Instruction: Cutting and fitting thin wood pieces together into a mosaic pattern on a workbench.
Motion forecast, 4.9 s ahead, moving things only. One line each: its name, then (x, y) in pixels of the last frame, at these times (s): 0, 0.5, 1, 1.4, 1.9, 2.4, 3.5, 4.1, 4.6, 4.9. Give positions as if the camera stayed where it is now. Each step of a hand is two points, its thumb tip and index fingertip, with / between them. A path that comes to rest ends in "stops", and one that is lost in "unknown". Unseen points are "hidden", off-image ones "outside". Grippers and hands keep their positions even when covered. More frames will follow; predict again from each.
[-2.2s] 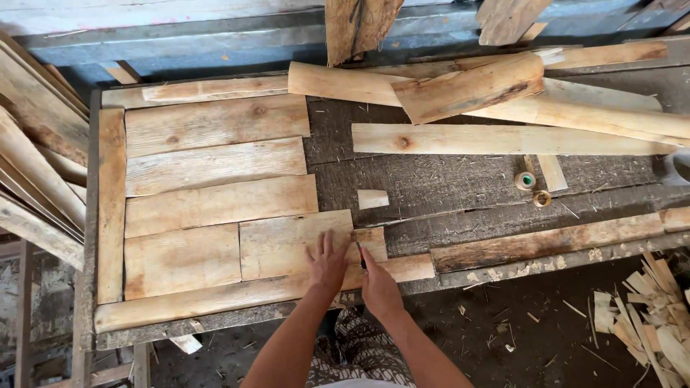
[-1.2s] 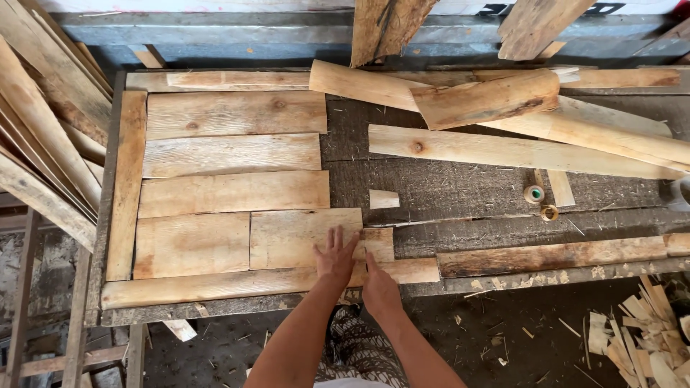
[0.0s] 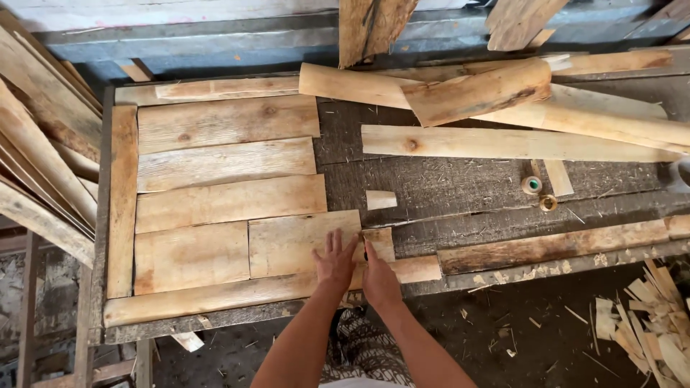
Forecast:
red utility knife: (365, 251) (363, 243) (365, 261) (369, 275) (393, 271) (394, 232) (356, 232) (352, 226) (349, 239) (328, 253)
small brown square veneer offcut: (381, 244) (381, 244) (381, 244) (381, 244) (381, 244) (375, 245) (383, 176) stops
left hand: (354, 263)/(354, 234) (356, 264)/(355, 234) (355, 264)/(355, 234) (354, 263)/(355, 232) (356, 263)/(357, 233) (356, 263)/(356, 233) (356, 264)/(344, 234) (295, 258)/(285, 249) stops
right hand: (367, 267)/(369, 240) (364, 269)/(368, 239) (368, 280)/(370, 249) (368, 295)/(374, 266) (388, 281)/(396, 273) (390, 244)/(398, 241) (352, 244)/(359, 238) (346, 240)/(353, 236) (352, 246)/(351, 235) (331, 257)/(326, 243)

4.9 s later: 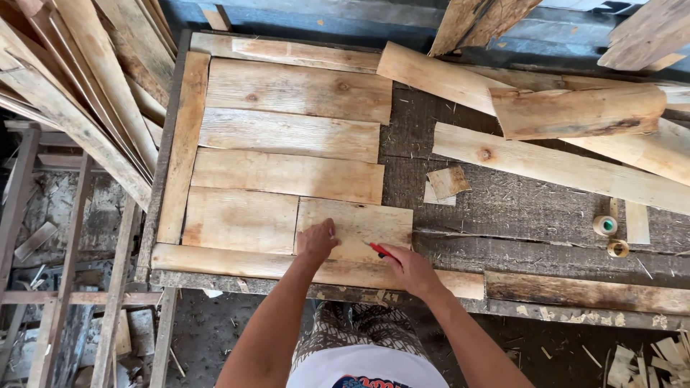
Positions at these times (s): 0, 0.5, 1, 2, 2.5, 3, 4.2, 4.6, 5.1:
red utility knife: (382, 252) (341, 258) (335, 259) (423, 235) (423, 234) (428, 239) stops
left hand: (340, 241)/(331, 233) (333, 240)/(330, 233) (335, 241)/(329, 232) (337, 239)/(331, 231) (342, 244)/(334, 230) (339, 245)/(334, 232) (337, 241)/(335, 234) (342, 245)/(338, 219) (344, 247)/(338, 221)
right hand: (385, 257)/(381, 241) (353, 264)/(340, 251) (351, 263)/(335, 252) (411, 246)/(422, 247) (406, 247)/(421, 247) (410, 248)/(422, 249) (415, 251)/(423, 251) stops

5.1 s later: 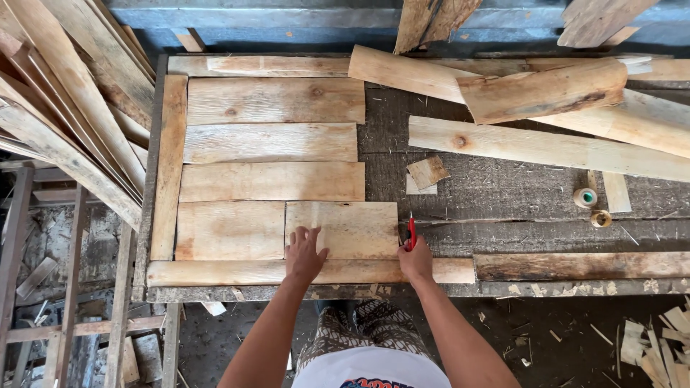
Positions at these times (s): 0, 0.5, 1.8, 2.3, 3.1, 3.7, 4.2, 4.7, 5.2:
red utility knife: (411, 233) (355, 220) (317, 204) (294, 203) (289, 201) (289, 200) (294, 200) (301, 201) (311, 200)
left hand: (327, 251)/(318, 226) (320, 238)/(300, 217) (322, 234)/(296, 211) stops
right hand: (400, 246)/(408, 245) (353, 225)/(358, 213) (323, 211)/(318, 199) (311, 208)/(296, 196) (306, 207)/(292, 195) (298, 202)/(296, 199) (305, 201)/(301, 197) (318, 204)/(306, 196) (324, 203)/(315, 196)

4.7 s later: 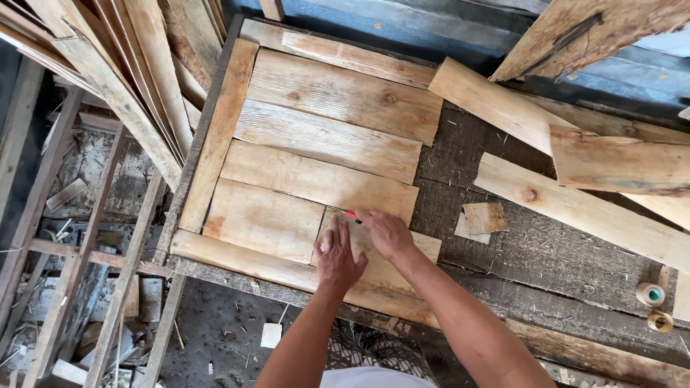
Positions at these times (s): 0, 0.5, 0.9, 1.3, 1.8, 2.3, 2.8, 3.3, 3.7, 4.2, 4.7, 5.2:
red utility knife: (353, 216) (364, 219) (378, 223) (387, 225) (394, 229) (397, 227) (407, 233) (419, 232) (407, 229) (352, 212) (449, 253) (450, 248)
left hand: (363, 256)/(342, 222) (365, 256)/(343, 222) (365, 255)/(344, 221) (366, 255)/(345, 221) (367, 253)/(355, 218) (375, 251)/(371, 220) (376, 251)/(371, 220) (376, 251)/(371, 219) (378, 251)/(356, 221) (369, 256)/(356, 225) (358, 258)/(352, 234) (359, 262)/(352, 233)
right hand: (370, 224)/(359, 211) (378, 225)/(369, 214) (392, 229)/(382, 217) (396, 230)/(391, 222) (403, 231)/(403, 236) (409, 236)/(405, 229) (417, 237)/(423, 252) (428, 244)/(424, 228) (409, 236)/(416, 233) (357, 220)/(362, 213) (442, 258)/(451, 257) (437, 254)/(447, 253)

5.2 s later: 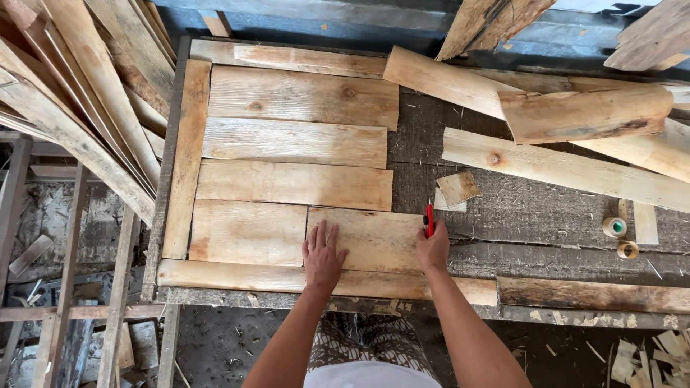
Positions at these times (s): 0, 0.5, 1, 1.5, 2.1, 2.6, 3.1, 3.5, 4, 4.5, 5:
red utility knife: (429, 221) (426, 222) (453, 221) (491, 215) (444, 241) (456, 240) (439, 239) (454, 242) (471, 242) (473, 244) (460, 238)
short wide pale veneer panel: (364, 240) (364, 239) (373, 242) (393, 241) (367, 215) (388, 228) (374, 248) (389, 256) (400, 250) (407, 217) (392, 222)
left hand: (346, 250)/(334, 224) (347, 251)/(333, 225) (351, 241)/(338, 219) (367, 227)/(360, 229) (383, 246)/(376, 240) (400, 274)/(384, 287) (370, 265)/(356, 239) (338, 231)/(336, 214) (329, 217)/(336, 206) (334, 228)/(337, 223) (323, 231)/(323, 224)
right hand: (418, 229)/(427, 227) (419, 229)/(424, 226) (430, 229)/(436, 226) (466, 218)/(470, 220) (433, 244)/(431, 237) (443, 249)/(447, 243) (429, 250)/(435, 242) (445, 252)/(448, 244) (459, 250)/(461, 244) (459, 244)/(462, 241) (445, 243)/(448, 240)

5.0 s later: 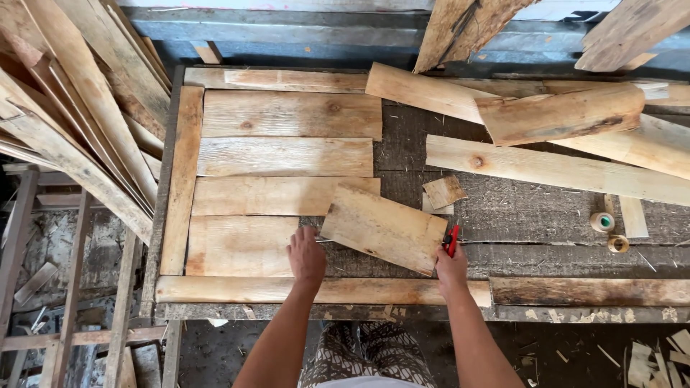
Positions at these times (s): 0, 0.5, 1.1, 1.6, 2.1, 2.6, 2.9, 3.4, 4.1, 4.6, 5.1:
red utility knife: (452, 240) (424, 239) (417, 239) (419, 240) (415, 240) (414, 243) (414, 242) (417, 241) (395, 210) stops
short wide pale veneer panel: (385, 228) (358, 249) (351, 249) (351, 249) (352, 249) (351, 250) (353, 251) (357, 250) (349, 250) stops
left hand: (316, 240)/(315, 233) (339, 258)/(331, 235) (346, 267)/(335, 241) (347, 267)/(336, 241) (347, 268)/(336, 241) (348, 267)/(336, 240) (354, 268)/(335, 239) (356, 268)/(335, 231) (311, 213)/(306, 191) (307, 204)/(304, 183) (307, 204)/(304, 183)
right hand: (437, 246)/(440, 243) (414, 249)/(415, 243) (408, 246)/(412, 239) (408, 248)/(413, 239) (408, 249)/(413, 240) (407, 253)/(412, 242) (407, 251)/(413, 241) (411, 251)/(415, 242) (387, 216)/(394, 215) stops

